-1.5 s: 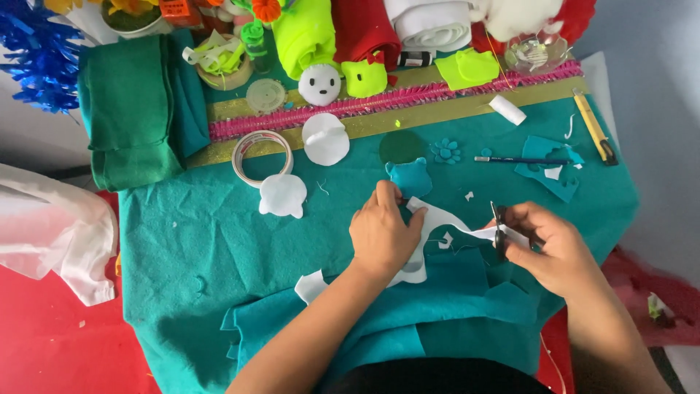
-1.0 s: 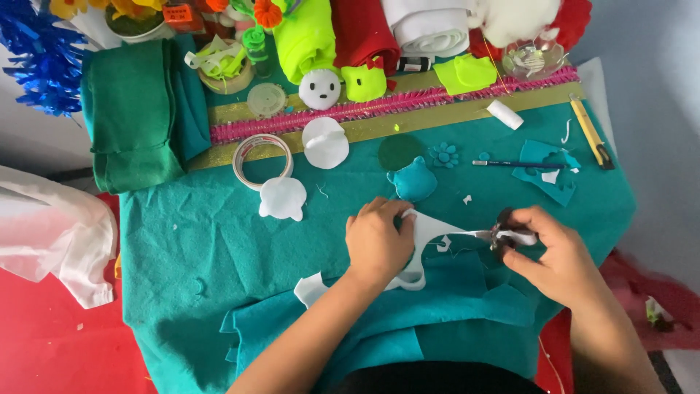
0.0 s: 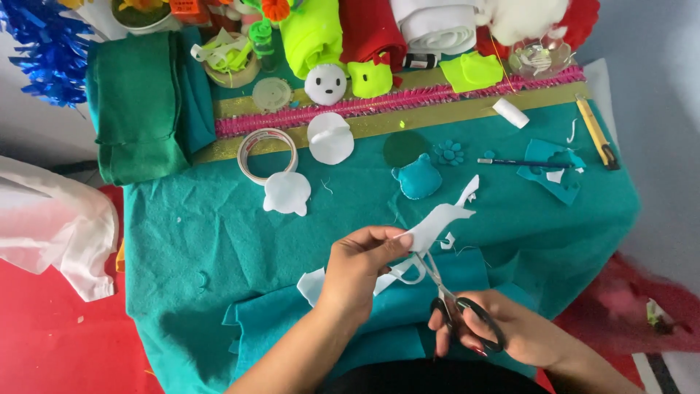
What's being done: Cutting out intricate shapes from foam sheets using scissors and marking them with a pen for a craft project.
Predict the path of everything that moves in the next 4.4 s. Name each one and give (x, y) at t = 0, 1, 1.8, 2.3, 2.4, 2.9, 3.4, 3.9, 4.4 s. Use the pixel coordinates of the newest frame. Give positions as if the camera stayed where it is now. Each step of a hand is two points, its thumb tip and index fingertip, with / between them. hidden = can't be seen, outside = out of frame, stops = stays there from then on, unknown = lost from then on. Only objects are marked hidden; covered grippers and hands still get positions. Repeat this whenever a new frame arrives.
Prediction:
black-handled scissors: (451, 302) (436, 306) (438, 309) (440, 305) (452, 300) (499, 278) (476, 249) (467, 235) (461, 227)
long white felt scrap: (424, 234) (423, 246) (421, 249) (418, 248) (372, 241) stops
small white felt cutout: hidden hidden hidden hidden (408, 269) (422, 296) (414, 280) (414, 258) (406, 246)
left hand: (409, 237)/(407, 236) (410, 265)/(386, 243) (408, 267)/(384, 240) (409, 269)/(384, 239) (410, 273)/(383, 236) (417, 304)/(409, 217) (413, 287)/(399, 206) (414, 267)/(387, 206) (412, 250)/(415, 258)
right hand: (465, 303)/(431, 328) (436, 319)/(423, 328) (443, 324)/(428, 335) (435, 326)/(433, 333) (445, 328)/(439, 323) (455, 308)/(463, 275) (429, 276)/(434, 261) (422, 257)/(431, 239) (422, 246)/(429, 229)

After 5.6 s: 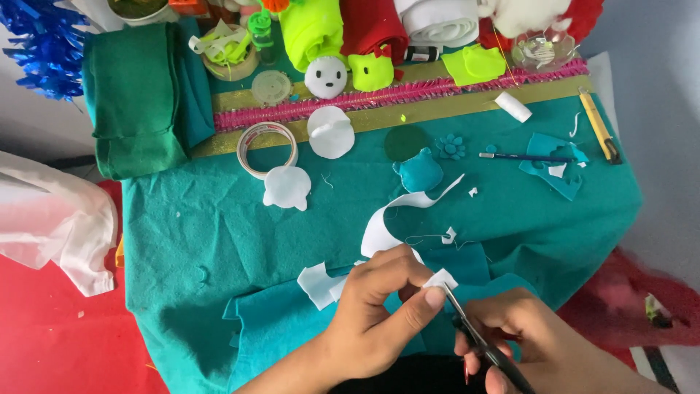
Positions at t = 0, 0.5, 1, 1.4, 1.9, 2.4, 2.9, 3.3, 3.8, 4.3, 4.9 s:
black-handled scissors: (474, 335) (470, 332) (468, 331) (467, 333) (465, 335) (464, 327) (459, 317) (460, 320) (462, 323) (473, 324) (468, 303)
small white felt cutout: (440, 281) (441, 277) (439, 281) (439, 282) (437, 287) (436, 281) (434, 269) (434, 277) (431, 284) (435, 289) (435, 260)
left hand: (442, 291)/(441, 300) (440, 287)/(445, 293) (439, 291)/(445, 295) (439, 291)/(443, 299) (438, 294)/(436, 303) (436, 289)/(434, 298) (433, 274)/(423, 282) (433, 284)/(424, 286) (429, 293)/(423, 289) (433, 303)/(427, 295) (437, 270)/(432, 266)
right hand: (466, 359)/(457, 358) (466, 360)/(454, 361) (476, 364)/(452, 362) (458, 360)/(452, 362) (462, 362)/(447, 358) (438, 364)/(452, 352) (433, 348)/(446, 335) (455, 352)/(448, 342) (441, 354)/(456, 349) (458, 352)/(473, 347) (448, 337)/(461, 321)

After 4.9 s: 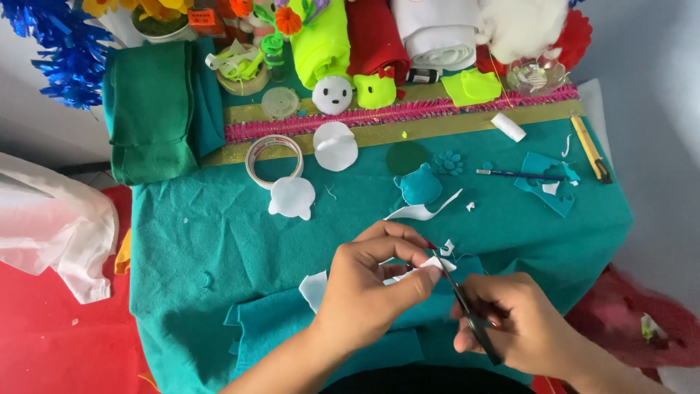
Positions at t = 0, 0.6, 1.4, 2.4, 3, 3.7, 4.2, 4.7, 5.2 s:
black-handled scissors: (466, 308) (469, 313) (468, 311) (469, 300) (470, 306) (472, 311) (486, 328) stops
small white felt cutout: (435, 264) (435, 269) (434, 270) (442, 251) (443, 256) (448, 262) (453, 277) stops
left hand: (437, 273)/(433, 269) (436, 277)/(432, 276) (433, 277)/(429, 276) (446, 267)/(439, 262) (446, 264)/(438, 264) (448, 268)/(441, 271) (457, 292)/(445, 285) stops
right hand: (447, 340)/(459, 327) (448, 343)/(457, 333) (455, 346)/(459, 334) (453, 327)/(460, 321) (468, 334)/(455, 324) (457, 343)/(460, 331) (464, 322)/(471, 343) (462, 337)/(471, 345) (468, 341)/(476, 346)

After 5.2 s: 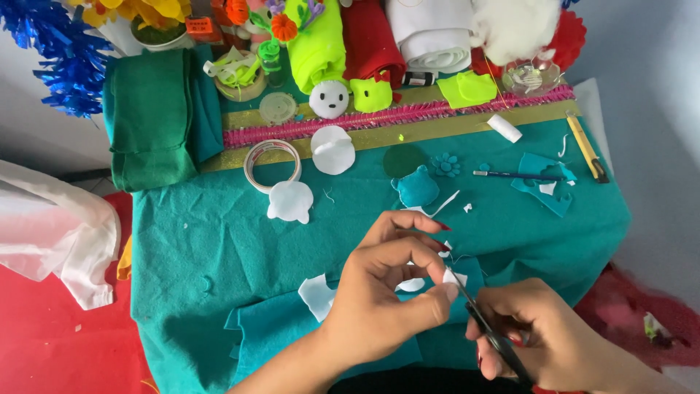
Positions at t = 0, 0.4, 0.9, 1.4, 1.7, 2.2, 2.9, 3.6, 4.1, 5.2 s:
black-handled scissors: (483, 325) (481, 312) (486, 323) (486, 319) (485, 315) (490, 325) (493, 323) (500, 332) (498, 323) (497, 330)
left hand: (455, 289)/(444, 286) (455, 282)/(446, 271) (451, 284)/(440, 277) (449, 282)/(440, 280) (454, 280)/(448, 279) (456, 291)/(447, 283) (453, 297)/(446, 286) (451, 306)/(452, 295) (454, 299)/(452, 288) (455, 290)/(454, 289)
right hand: (466, 342)/(474, 347) (458, 345)/(472, 332) (467, 358)/(481, 343) (469, 359)/(483, 342) (468, 354)/(479, 338) (467, 355)/(477, 346) (475, 364)/(489, 345) (476, 372)/(492, 350) (478, 366)/(494, 344) (476, 365)/(490, 350)

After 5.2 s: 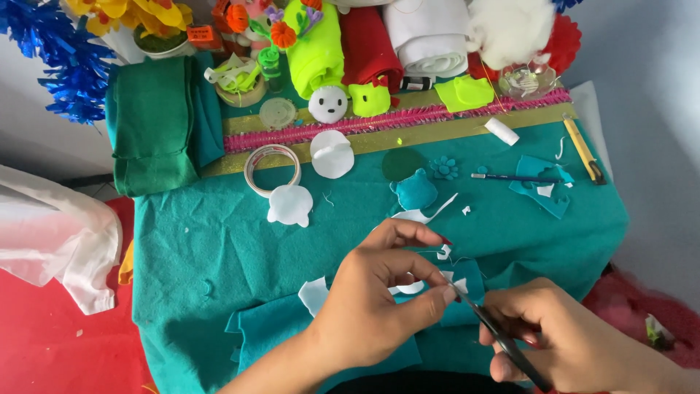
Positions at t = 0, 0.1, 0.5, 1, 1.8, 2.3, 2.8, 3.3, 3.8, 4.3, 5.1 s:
black-handled scissors: (494, 332) (494, 332) (497, 331) (491, 307) (398, 282) stops
small white felt cutout: (453, 288) (452, 288) (451, 294) (432, 280) (397, 227) (395, 224) (397, 226) (419, 192) (405, 189) stops
small white felt cutout: hidden hidden hidden hidden hidden hidden hidden (393, 235) (393, 236) (403, 229) (431, 181)
left hand: (452, 292)/(450, 291) (450, 293)/(449, 290) (449, 301)/(448, 298) (431, 284)/(428, 284) (403, 236)/(387, 232) (393, 226)/(376, 219) (395, 229)/(373, 217) (390, 236)/(376, 215) (386, 240)/(376, 219) (400, 229)/(375, 210) (402, 240)/(383, 218)
right hand: (474, 367)/(488, 352) (475, 370)/(490, 352) (478, 372)/(495, 354) (478, 345)/(490, 324) (407, 244)/(404, 235) (402, 225)/(397, 220) (404, 225)/(400, 229) (423, 189)/(426, 191) (410, 193)/(418, 188) (419, 226)/(422, 217) (434, 174)/(438, 179)

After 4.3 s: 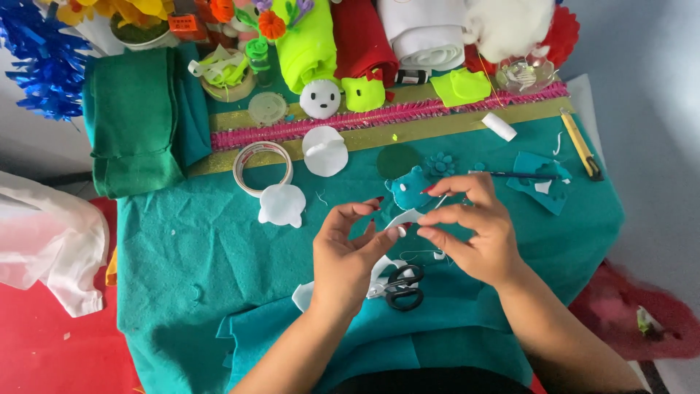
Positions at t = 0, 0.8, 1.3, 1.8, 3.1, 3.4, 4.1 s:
long white felt scrap: (378, 268) (378, 268) (420, 254) (373, 267) stops
small white felt cutout: (401, 231) (429, 180) (417, 178) stops
left hand: (398, 232)/(372, 211) (399, 241)/(380, 218) (405, 263)/(406, 255) (382, 191)/(378, 182) (400, 193)/(393, 186) (400, 193)/(392, 185) (409, 201)/(391, 185)
right hand: (418, 228)/(422, 219) (432, 172)/(436, 177) (417, 170)/(426, 175) (414, 177)/(419, 176) (419, 176)/(425, 182) stops

